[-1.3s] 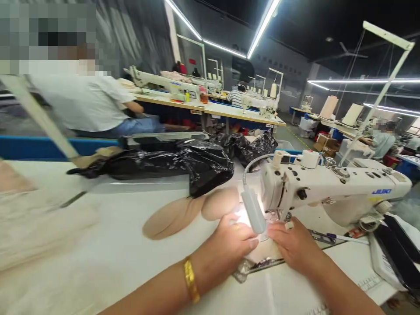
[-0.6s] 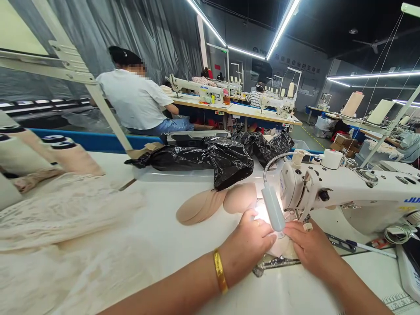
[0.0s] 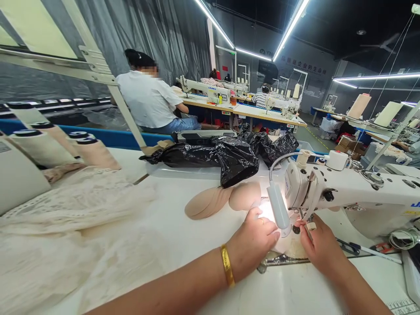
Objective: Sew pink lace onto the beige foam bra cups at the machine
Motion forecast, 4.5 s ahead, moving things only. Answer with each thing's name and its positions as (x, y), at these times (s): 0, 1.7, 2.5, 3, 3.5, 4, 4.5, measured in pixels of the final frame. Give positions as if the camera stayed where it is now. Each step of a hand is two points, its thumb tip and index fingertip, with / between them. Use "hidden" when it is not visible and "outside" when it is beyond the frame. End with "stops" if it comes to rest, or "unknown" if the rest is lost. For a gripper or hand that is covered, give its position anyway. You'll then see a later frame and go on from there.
beige foam bra cup with pink lace: (285, 241) (272, 220) (266, 204) stops
pale pink lace piece: hidden hidden (165, 290) outside (236, 277) (241, 293) outside
beige foam bra cup: (245, 196) (245, 196) (245, 196) (245, 196) (238, 200) (228, 205) (230, 311)
left hand: (270, 236)/(275, 243) (273, 227)/(273, 231) outside (173, 279)/(170, 300) (245, 206)/(253, 192) (219, 203)/(223, 199) (230, 276)/(233, 266)
right hand: (305, 229)/(297, 226) (295, 239)/(281, 234) (269, 270)/(251, 264) outside (258, 244)/(264, 243) (262, 242)/(264, 241) (260, 271)/(265, 247)

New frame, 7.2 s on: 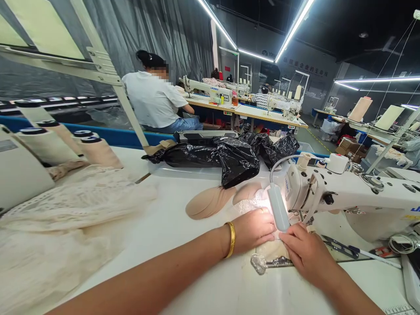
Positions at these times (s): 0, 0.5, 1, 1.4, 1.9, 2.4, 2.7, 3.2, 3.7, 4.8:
pale pink lace piece: (257, 214) (259, 214) (255, 238) (250, 274) (250, 295) (250, 302) outside (251, 302) (258, 299) (277, 281)
beige foam bra cup: (261, 223) (263, 219) (257, 244) (248, 281) (252, 299) (252, 311) outside (257, 306) (262, 301) (276, 258)
right hand: (292, 243)/(279, 242) (293, 243)/(279, 240) (284, 244)/(277, 239) (264, 287)/(263, 262) (270, 296)/(276, 258) (274, 294)/(281, 280) (286, 279)/(286, 267) (273, 303)/(283, 249) (274, 296)/(285, 245) (292, 245)/(280, 256)

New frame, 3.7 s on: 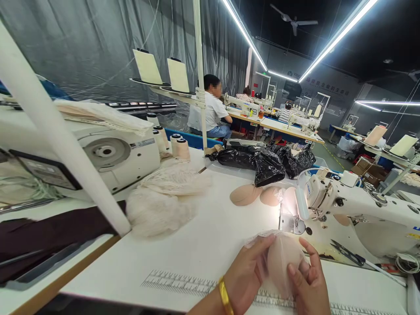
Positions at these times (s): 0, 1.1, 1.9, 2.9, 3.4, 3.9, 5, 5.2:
pale pink lace piece: (281, 262) (291, 263) (295, 266) (293, 246) (292, 237) (291, 232) (290, 228) (290, 224)
beige foam bra cup: (283, 264) (291, 246) (293, 249) (290, 231) (289, 223) stops
left hand: (277, 233)/(285, 237) (274, 261)/(279, 266) (272, 261)/(284, 264) unknown
right hand: (292, 264)/(299, 238) (305, 239)/(295, 244) (307, 239)/(297, 241) unknown

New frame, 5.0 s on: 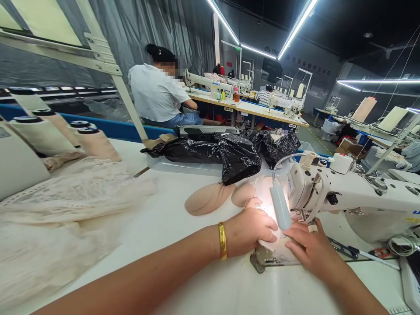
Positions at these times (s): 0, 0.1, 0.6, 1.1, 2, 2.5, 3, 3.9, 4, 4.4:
pale pink lace piece: (274, 232) (274, 227) (274, 225) (273, 218) (276, 226) (272, 225) (269, 214) (267, 203) (262, 204) (241, 224)
beige foam bra cup: (273, 226) (273, 223) (273, 221) (273, 218) (276, 226) (272, 225) (269, 214) (267, 203) (262, 204) (238, 226)
left hand: (265, 241)/(271, 247) (265, 236)/(271, 243) (264, 231)/(269, 240) (263, 233)/(268, 239) (263, 239)/(270, 243) (273, 263)/(266, 260) unknown
right hand: (288, 243)/(280, 235) (291, 239)/(282, 231) (292, 237)/(282, 225) (300, 230)/(295, 230) (300, 234)/(294, 230) (290, 254)/(285, 262) (292, 240)/(283, 241) (291, 236)/(285, 234) stops

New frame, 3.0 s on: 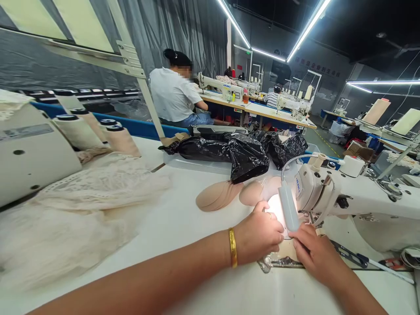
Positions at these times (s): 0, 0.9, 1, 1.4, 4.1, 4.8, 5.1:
pale pink lace piece: (276, 214) (273, 203) (269, 204) (248, 222) hidden hidden hidden
beige foam bra cup: (276, 214) (273, 203) (269, 204) (246, 224) hidden hidden hidden
pale pink lace piece: hidden hidden hidden hidden outside (233, 254) (243, 303)
sheer pale lace piece: hidden hidden hidden hidden outside outside (55, 286)
right hand: (298, 242)/(289, 242) (297, 238)/(291, 236) (297, 238)/(291, 236) (297, 237)/(290, 234) (236, 297)/(239, 283) (292, 270)/(289, 269) (273, 309)/(268, 310)

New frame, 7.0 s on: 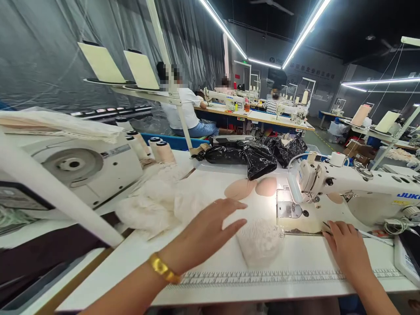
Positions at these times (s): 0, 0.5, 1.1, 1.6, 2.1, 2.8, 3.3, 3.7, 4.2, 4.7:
pale pink lace piece: (260, 240) (272, 252) (266, 263) (264, 254) (266, 260) (278, 255) (274, 236) (276, 231) (280, 227) (283, 215)
beige foam bra cup: (240, 189) (240, 189) (240, 189) (241, 190) (266, 229) (263, 246) (272, 229) (277, 224) (279, 225) (282, 216)
black thread snips: (331, 227) (340, 230) stops
left hand: (241, 216)/(243, 206) (266, 240)/(261, 242) (267, 231)/(255, 230) (235, 184)/(239, 186) (261, 218)/(259, 221) (271, 236)/(264, 231) (270, 228)/(271, 234) (279, 223)/(275, 231) (280, 223)/(281, 229) (283, 218)/(281, 225)
right hand: (326, 231)/(327, 227) (279, 254)/(280, 230) (283, 224)/(284, 236) (280, 224)/(280, 235) (280, 229)/(277, 231) (290, 231)/(287, 240) (287, 226)/(283, 233) (299, 225)/(288, 229) (299, 226)/(289, 231) (297, 223)/(288, 222)

